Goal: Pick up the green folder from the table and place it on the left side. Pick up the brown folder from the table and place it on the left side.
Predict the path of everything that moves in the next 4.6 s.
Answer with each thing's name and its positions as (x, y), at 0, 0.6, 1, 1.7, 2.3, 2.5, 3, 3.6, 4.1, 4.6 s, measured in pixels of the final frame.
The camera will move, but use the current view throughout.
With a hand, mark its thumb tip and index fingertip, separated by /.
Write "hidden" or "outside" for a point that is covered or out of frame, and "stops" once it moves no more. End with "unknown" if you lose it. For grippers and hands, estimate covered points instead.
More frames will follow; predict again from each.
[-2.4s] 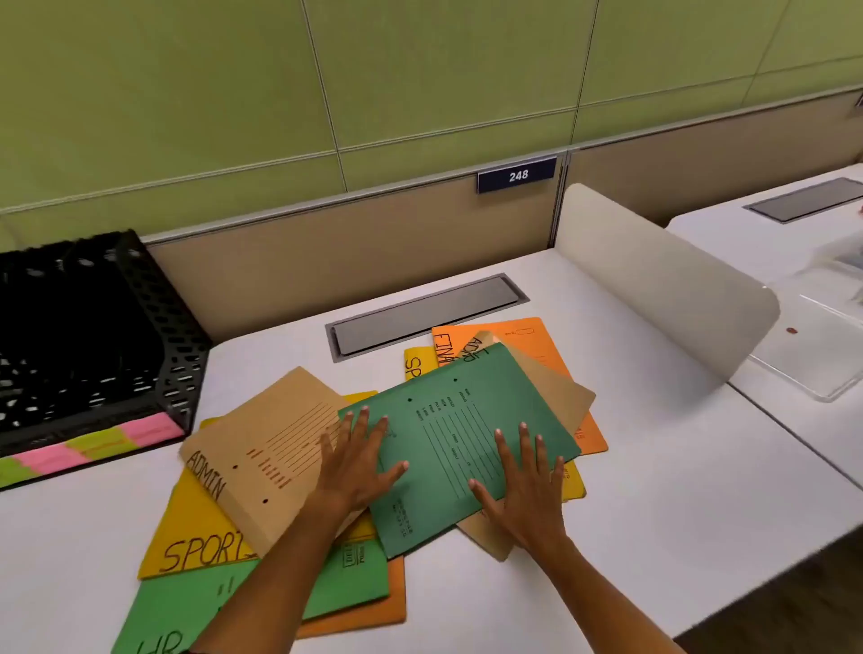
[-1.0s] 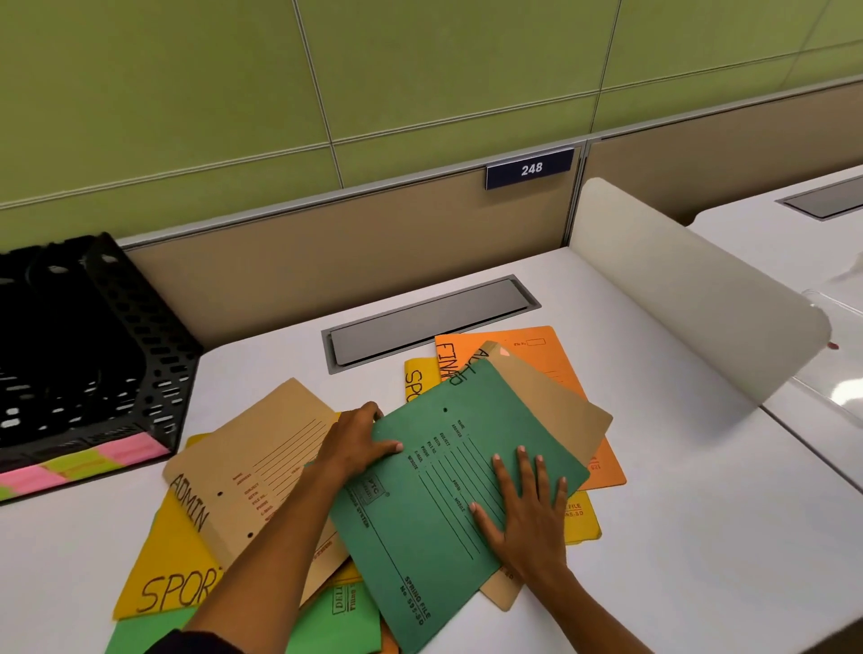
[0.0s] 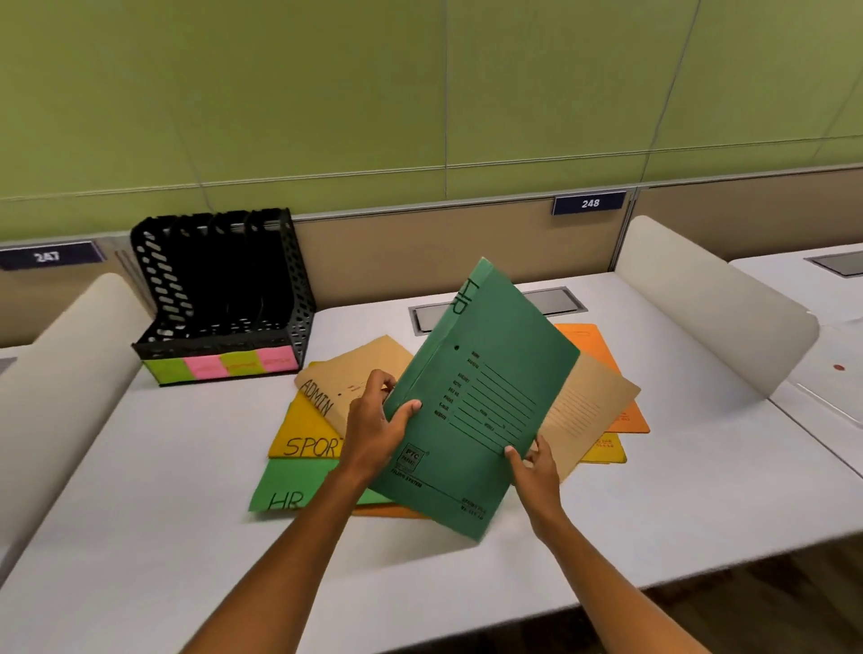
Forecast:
dark green HR folder: (475, 398) (324, 458) (241, 497) (184, 527) (191, 545) (190, 554) (182, 562) (170, 514) stops
left hand: (417, 401)/(400, 391) (230, 503)/(207, 473) (119, 535)/(78, 522) (35, 563)/(39, 561) (44, 575)/(27, 596) (29, 583)/(10, 602) (71, 545)/(36, 531) (251, 488)/(239, 453) (390, 444)/(374, 414) (493, 397)/(472, 382)
right hand: (508, 447)/(525, 429) (358, 486)/(384, 453) (262, 490)/(299, 452) (150, 525)/(202, 483) (115, 557)/(171, 517) (116, 565)/(161, 531) (160, 556)/(222, 505) (320, 524)/(379, 489) (467, 469)/(514, 452) (558, 428)/(596, 418)

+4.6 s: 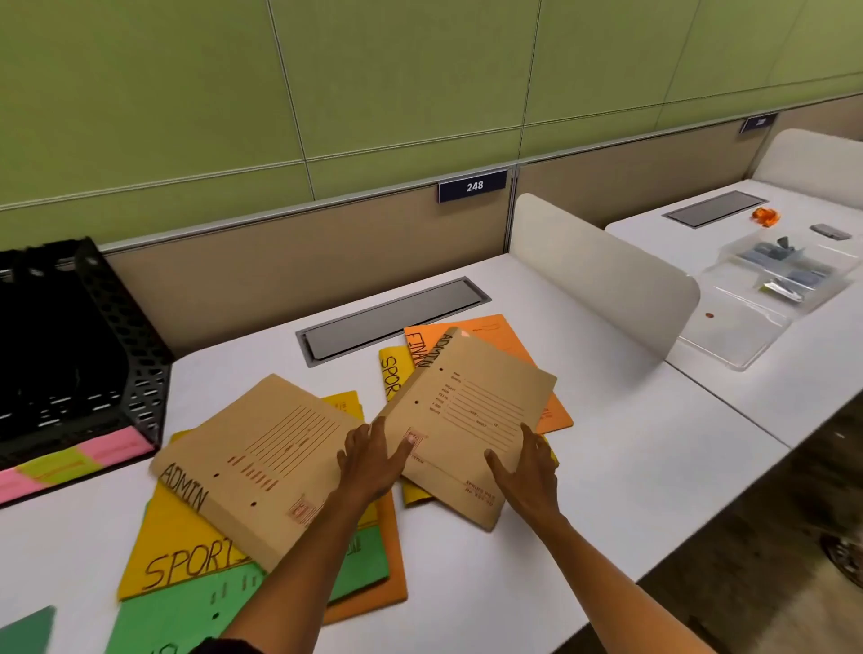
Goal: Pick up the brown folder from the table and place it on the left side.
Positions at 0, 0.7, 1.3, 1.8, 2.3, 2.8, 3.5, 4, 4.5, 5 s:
brown ADMIN folder with pink corner sticker: (468, 421) (471, 427) (466, 426) (472, 399) (419, 405) (222, 498) outside outside outside (159, 584)
brown ADMIN folder: (263, 465) (263, 465) (263, 465) (263, 465) (263, 465) (263, 465) (263, 465) (263, 465) (325, 448) (418, 414)
stack of yellow, green and orange folders: (236, 573) (236, 573) (236, 573) (236, 573) (236, 573) (236, 573) (305, 565) (296, 572) (359, 523) (452, 468)
left hand: (410, 435)/(384, 418) (428, 398)/(399, 396) (432, 395)/(403, 406) (433, 383)/(407, 385) (343, 443)/(318, 442) (50, 593)/(58, 613) outside outside outside outside
right hand: (487, 450)/(523, 426) (502, 423)/(529, 409) (525, 411)/(545, 409) (525, 396)/(531, 401) (476, 402)/(480, 397) (294, 465)/(320, 432) outside/(123, 599) outside/(103, 631) (208, 600)/(226, 555) (344, 522)/(345, 493)

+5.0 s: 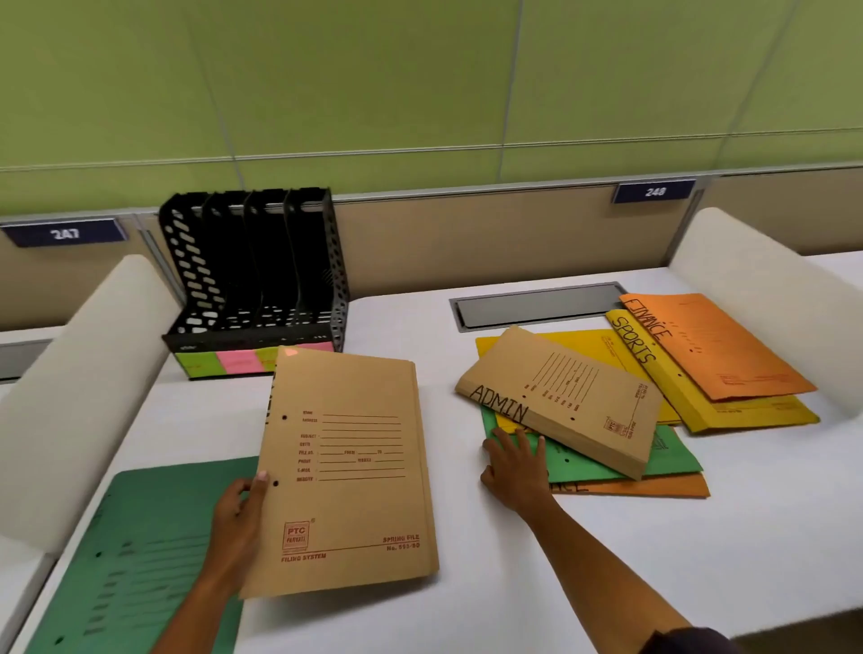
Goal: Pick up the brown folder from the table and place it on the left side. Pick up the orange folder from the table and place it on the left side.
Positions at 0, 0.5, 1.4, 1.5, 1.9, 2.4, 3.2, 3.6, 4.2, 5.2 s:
brown ADMIN folder with pink corner sticker: (347, 465) (382, 464) (396, 501) (398, 508) (405, 527) (405, 538) (334, 500) stops
brown ADMIN folder: (566, 398) (603, 392) stops
stack of yellow, green and orange folders: (593, 456) (629, 451) (612, 446) stops
left hand: (265, 476)/(273, 497) (317, 466)/(324, 485) (295, 533)/(295, 559) (294, 542)/(292, 568) (293, 577)/(282, 613) (286, 573)/(266, 591) (515, 604)/(481, 560) (627, 637)/(575, 580) (689, 513)/(644, 483) (724, 378)/(703, 374)
right hand: (489, 469)/(490, 446) (541, 459)/(535, 438) (452, 496)/(439, 508) (452, 504)/(440, 520) (450, 529)/(440, 540) (439, 536)/(464, 501) (662, 604)/(707, 564) (750, 627)/(789, 581) (777, 531)/(817, 503) (765, 396)/(790, 380)

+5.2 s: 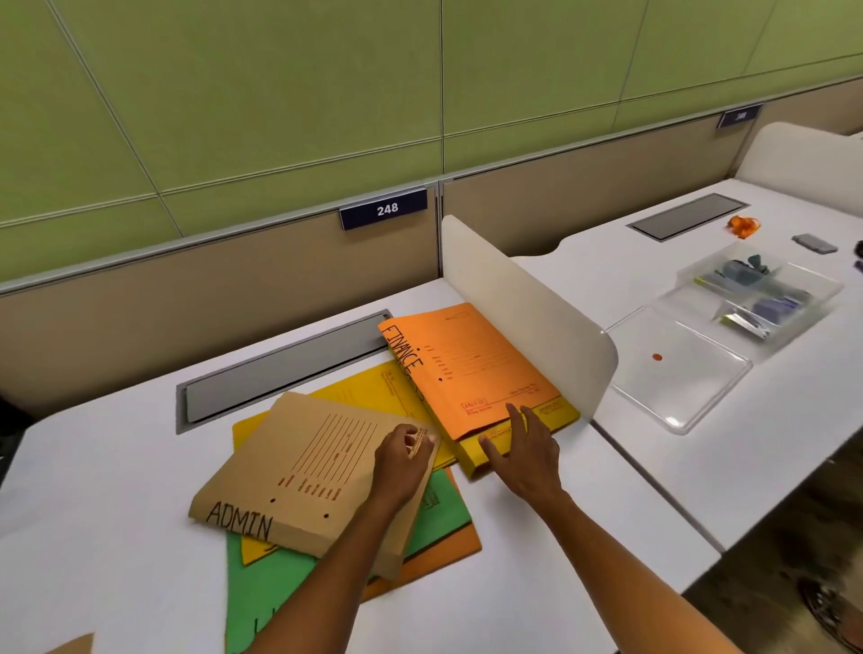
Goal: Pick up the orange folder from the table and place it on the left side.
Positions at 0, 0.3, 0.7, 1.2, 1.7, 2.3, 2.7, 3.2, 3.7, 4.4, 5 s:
orange FINANCE folder: (468, 367) (468, 367) (468, 361) (465, 348) (440, 335) (337, 400) (251, 483) (133, 582) outside (28, 649) (50, 627)
brown ADMIN folder: (313, 479) (313, 479) (313, 479) (313, 479) (313, 479) (313, 479) (313, 479) (313, 479) (313, 479) (327, 453) (327, 430)
stack of yellow, green and orange folders: (337, 553) (337, 553) (337, 553) (337, 553) (337, 553) (337, 553) (337, 553) (337, 553) (353, 545) (342, 474) (338, 453)
left hand: (432, 436)/(420, 432) (453, 411)/(423, 400) (467, 394)/(438, 391) (464, 381)/(449, 375) (435, 405)/(414, 386) (320, 535)/(238, 475) (135, 648)/(137, 588) outside outside outside outside
right hand: (484, 438)/(513, 407) (493, 416)/(511, 394) (506, 408)/(506, 400) (512, 383)/(517, 380) (504, 355)/(510, 348) (418, 426)/(424, 412) (295, 553)/(337, 499) (216, 627)/(257, 575) (301, 609)/(311, 613) (298, 483)/(285, 504) (275, 465)/(289, 462)

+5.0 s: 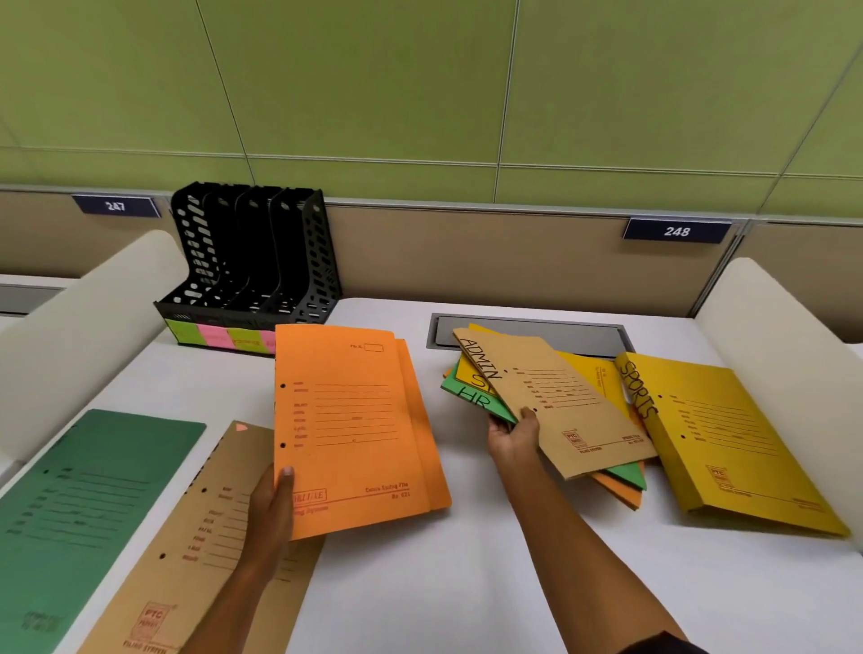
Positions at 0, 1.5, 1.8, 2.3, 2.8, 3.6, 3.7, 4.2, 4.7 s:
orange FINANCE folder: (355, 425) (425, 425) (437, 431) (449, 431) (453, 447) (452, 539) (451, 542) (436, 552) (415, 537)
brown ADMIN folder: (556, 401) (698, 421) (682, 427) (669, 438) stops
stack of yellow, green and orange folders: (553, 425) (685, 449) (669, 452) (649, 458) stops
left hand: (291, 467)/(301, 453) (369, 451)/(379, 443) (383, 455)/(392, 448) (385, 462)/(395, 454) (385, 496)/(369, 460) (373, 575)/(367, 572) (369, 580)/(364, 578) (369, 561)/(346, 533) (482, 523)/(470, 491)
right hand: (516, 404)/(518, 409) (654, 416)/(654, 424) (649, 420)/(633, 433) (539, 450)/(535, 462) (502, 486)/(494, 483) (511, 568)/(516, 561) (510, 570)/(517, 559) (507, 570)/(520, 550) (621, 538)/(649, 520)

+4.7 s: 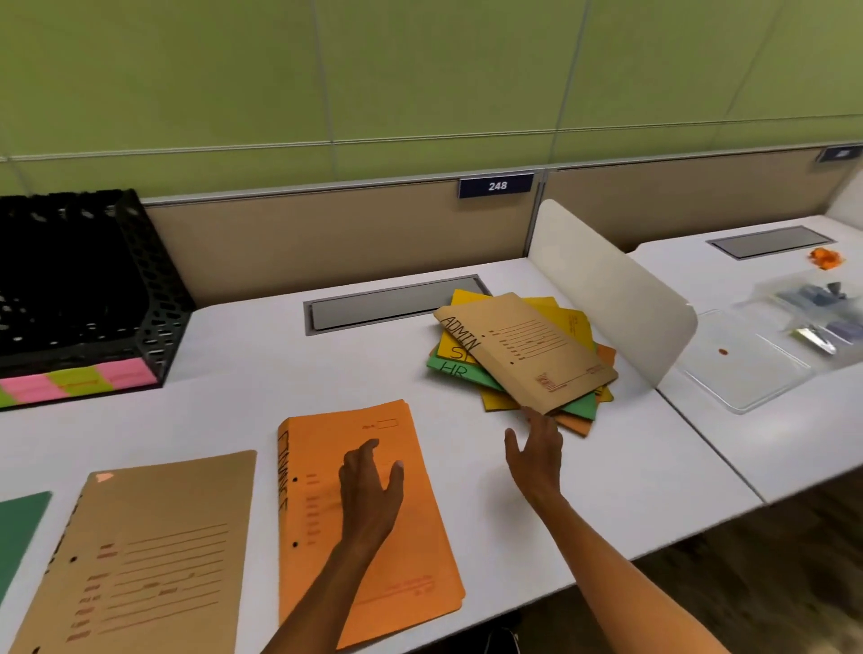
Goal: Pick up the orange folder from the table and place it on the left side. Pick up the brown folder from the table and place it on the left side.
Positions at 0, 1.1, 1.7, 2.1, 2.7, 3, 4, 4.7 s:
brown ADMIN folder: (526, 349) (530, 350) (530, 352) (539, 355) (491, 433) (431, 494) (240, 496) (166, 533)
left hand: (397, 464)/(380, 442) (537, 385)/(509, 379) (533, 390)/(511, 378) (537, 406)/(512, 387) (461, 542)/(431, 507) (393, 638)/(345, 584) (141, 604)/(128, 567) (25, 623)/(49, 637)
right hand: (508, 433)/(524, 412) (571, 357)/(588, 348) (584, 357)/(593, 364) (598, 374)/(595, 385) (558, 435)/(558, 429) (504, 475)/(502, 466) (327, 466)/(325, 464) (232, 513)/(241, 501)

